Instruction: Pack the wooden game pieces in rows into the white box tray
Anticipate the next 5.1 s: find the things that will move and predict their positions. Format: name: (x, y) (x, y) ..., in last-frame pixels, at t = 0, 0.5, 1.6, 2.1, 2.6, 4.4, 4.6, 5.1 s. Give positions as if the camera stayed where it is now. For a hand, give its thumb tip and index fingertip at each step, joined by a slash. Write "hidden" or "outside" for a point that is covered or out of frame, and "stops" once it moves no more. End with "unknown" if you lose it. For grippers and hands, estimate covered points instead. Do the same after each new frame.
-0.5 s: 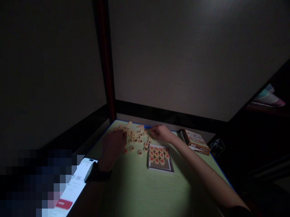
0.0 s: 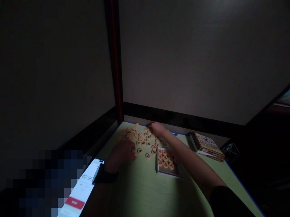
left hand: (132, 157)/(134, 152) (132, 155)/(133, 155) (133, 148)/(132, 149) (133, 141)/(130, 145) (133, 142)/(131, 146) (161, 163)/(163, 163) (159, 166)/(161, 165) (163, 175)/(159, 167)

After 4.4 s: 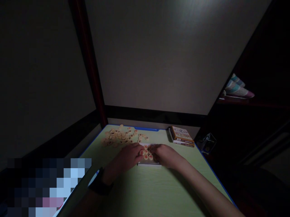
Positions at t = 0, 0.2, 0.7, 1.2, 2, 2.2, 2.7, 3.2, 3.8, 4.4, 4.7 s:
left hand: (141, 156)/(143, 155) (140, 158)/(142, 157) (142, 165)/(139, 159) (139, 169)/(135, 167) (135, 159)/(127, 157) (125, 144)/(122, 148) (119, 139)/(118, 143) (118, 139)/(115, 137) (117, 140)/(118, 140) (117, 140)/(120, 140) (121, 140)/(124, 137)
right hand: (156, 155)/(152, 155) (154, 156)/(151, 157) (144, 160)/(147, 157) (147, 161)/(146, 162) (159, 142)/(159, 144) (156, 148)/(161, 147) (155, 157)/(161, 150) (154, 149)/(161, 147) (124, 138)/(122, 135) (125, 139)/(124, 139) (131, 137)/(126, 139)

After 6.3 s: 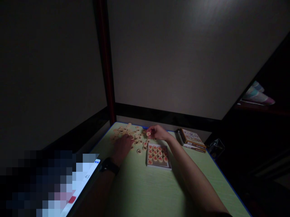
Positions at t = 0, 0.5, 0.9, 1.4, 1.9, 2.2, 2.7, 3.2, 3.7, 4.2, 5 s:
round wooden piece with red character: (148, 134) (153, 133) (153, 132) (153, 132) (153, 133) (154, 133) (155, 132) (154, 133) (154, 137) (160, 150) (160, 151)
left hand: (133, 140)/(132, 141) (131, 138)/(132, 136) (131, 138)/(133, 136) (131, 138)/(133, 134) (131, 138)/(133, 135) (131, 138)/(133, 135) (133, 139)/(132, 136) (134, 140)/(133, 138) (134, 140)/(134, 137) (133, 139)/(133, 135) (127, 140)/(128, 139)
right hand: (149, 138)/(146, 135) (151, 136)/(150, 135) (151, 134)/(151, 134) (151, 135)/(151, 134) (156, 137)/(151, 134) (154, 137)/(151, 134) (153, 137)/(152, 133) (152, 138)/(153, 134) (155, 143)/(153, 138) (166, 155)/(159, 155) (165, 155)/(159, 155)

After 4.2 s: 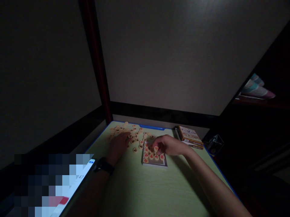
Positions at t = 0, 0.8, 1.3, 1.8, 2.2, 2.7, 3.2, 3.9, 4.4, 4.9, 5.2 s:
round wooden piece with red character: (156, 148) (156, 149) (155, 149) (154, 145) (153, 145) (128, 135) (130, 136) (140, 138) (154, 154) (152, 161) (151, 160)
left hand: (129, 138)/(130, 134) (123, 138)/(125, 138) (124, 140)/(125, 140) (122, 134)/(124, 137) (122, 130)/(121, 133) (127, 132)/(124, 134) (123, 135)/(124, 138) (123, 140)/(125, 138) (131, 143)/(133, 140) (131, 138)/(132, 137) (137, 140)/(138, 136)
right hand: (163, 152)/(155, 153) (161, 153)/(155, 153) (160, 153)/(156, 153) (157, 150)/(154, 149) (155, 151)/(153, 150) (129, 139)/(126, 135) (131, 140)/(128, 137) (143, 141)/(137, 138) (157, 158)/(152, 158) (156, 163)/(149, 162) (157, 160)/(152, 161)

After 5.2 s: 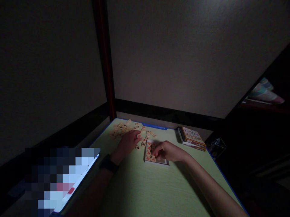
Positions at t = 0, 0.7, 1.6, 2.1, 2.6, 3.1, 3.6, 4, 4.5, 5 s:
left hand: (140, 138)/(141, 134) (143, 147)/(140, 153) (131, 133)/(129, 135) (127, 130)/(125, 133) (122, 134)/(122, 136) (121, 135)/(124, 133) stops
right hand: (158, 159)/(154, 159) (164, 160)/(160, 160) (174, 150)/(169, 153) (168, 149)/(167, 149) (140, 128)/(134, 127) (131, 131)/(128, 132) (136, 131)/(130, 131) (134, 130)/(128, 130) (131, 133)/(131, 133) (130, 131)/(132, 131)

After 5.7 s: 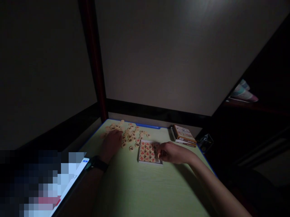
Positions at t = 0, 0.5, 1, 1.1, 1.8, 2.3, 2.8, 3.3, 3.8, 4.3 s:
white box tray: (150, 153) (150, 153) (150, 153) (150, 153) (151, 154) (145, 159) stops
round wooden piece with red character: (160, 156) (163, 160) (154, 166) stops
left hand: (121, 135)/(123, 133) (120, 135)/(122, 134) (112, 129)/(114, 126) (109, 127)/(111, 126) (115, 132)/(117, 133) (129, 140)/(129, 141) (135, 145)/(135, 142) (128, 138)/(126, 143) stops
right hand: (163, 159)/(159, 160) (164, 158)/(157, 164) (161, 153)/(157, 159) (159, 152)/(155, 155) (159, 149)/(153, 150) (154, 148)/(152, 149) (149, 134)/(145, 133) (145, 137)/(144, 139) (148, 134)/(146, 137) (147, 134)/(145, 137)

